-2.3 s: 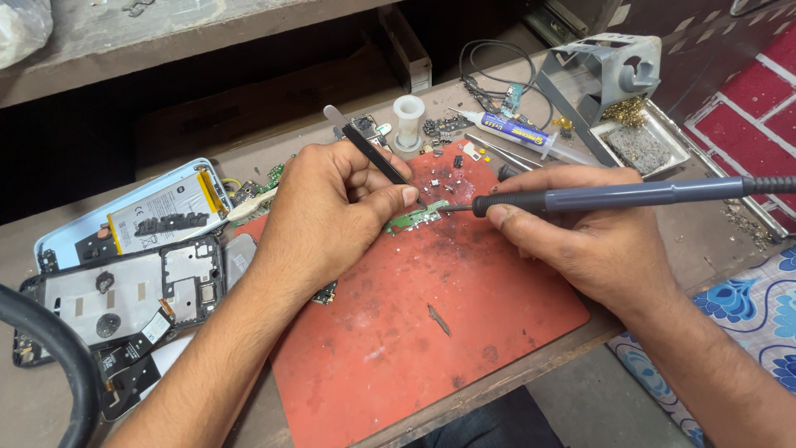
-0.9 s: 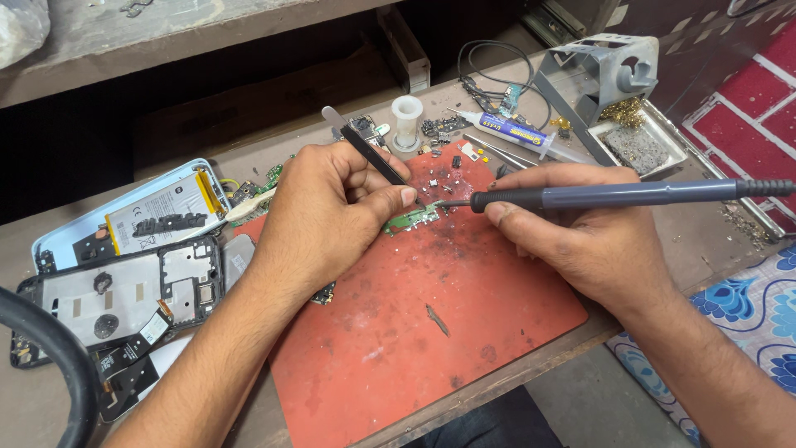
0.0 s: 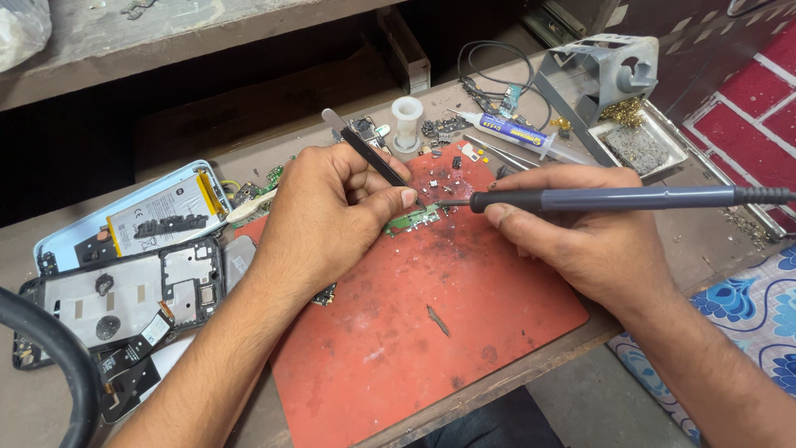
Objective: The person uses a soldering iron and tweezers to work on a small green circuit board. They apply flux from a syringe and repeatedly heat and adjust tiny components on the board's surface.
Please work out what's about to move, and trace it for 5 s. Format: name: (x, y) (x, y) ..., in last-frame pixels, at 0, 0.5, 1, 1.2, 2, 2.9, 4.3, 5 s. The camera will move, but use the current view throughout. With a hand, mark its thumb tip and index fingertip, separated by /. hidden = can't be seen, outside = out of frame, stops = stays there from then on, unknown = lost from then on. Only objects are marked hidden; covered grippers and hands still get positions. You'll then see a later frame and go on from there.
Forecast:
blue-grey soldering iron: (604, 199) (626, 190) (665, 186) (672, 182) (703, 197) (742, 196) (691, 188) (697, 187)
black-handled tweezers: (373, 158) (357, 130) (361, 195) (359, 201) (421, 185) stops
flux syringe with blue label: (521, 134) (521, 134) (521, 134) (521, 134) (513, 161) (493, 34) (444, 119) (450, 124)
left hand: (409, 196)/(403, 193) (393, 165)/(391, 152) (351, 210)/(345, 191) (351, 213)/(345, 194) (483, 143)/(512, 141) (485, 62)/outside (417, 125)/outside (424, 134)/outside
right hand: (498, 211)/(493, 193) (521, 187)/(516, 176) (568, 154)/(563, 140) (586, 144)/(583, 126) (680, 127)/(654, 104) (735, 140)/(700, 111) (629, 133)/(598, 115) (634, 130)/(602, 112)

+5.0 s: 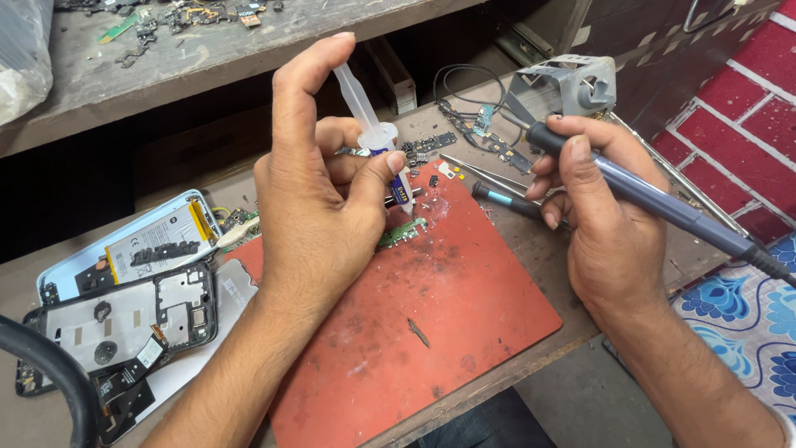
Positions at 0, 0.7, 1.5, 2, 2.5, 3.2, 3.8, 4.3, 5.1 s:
blue-grey soldering iron: (643, 193) (661, 199) (685, 207) (652, 212) (613, 212) (605, 207) (599, 208) (569, 214) (568, 208)
black-handled tweezers: (387, 202) (387, 202) hidden hidden (392, 205) (358, 139) (355, 158) (364, 176) (363, 175)
flux syringe with blue label: (381, 149) (381, 148) (433, 108) (485, 173) (484, 155) stops
left hand: (385, 156)/(335, 35) (386, 155)/(336, 33) (436, 125)/(439, 76) (477, 153)/(489, 159) (372, 199)/(364, 197) (368, 154)/(354, 144) (375, 181)/(371, 165) (383, 199)/(376, 192) (381, 202)/(376, 191)

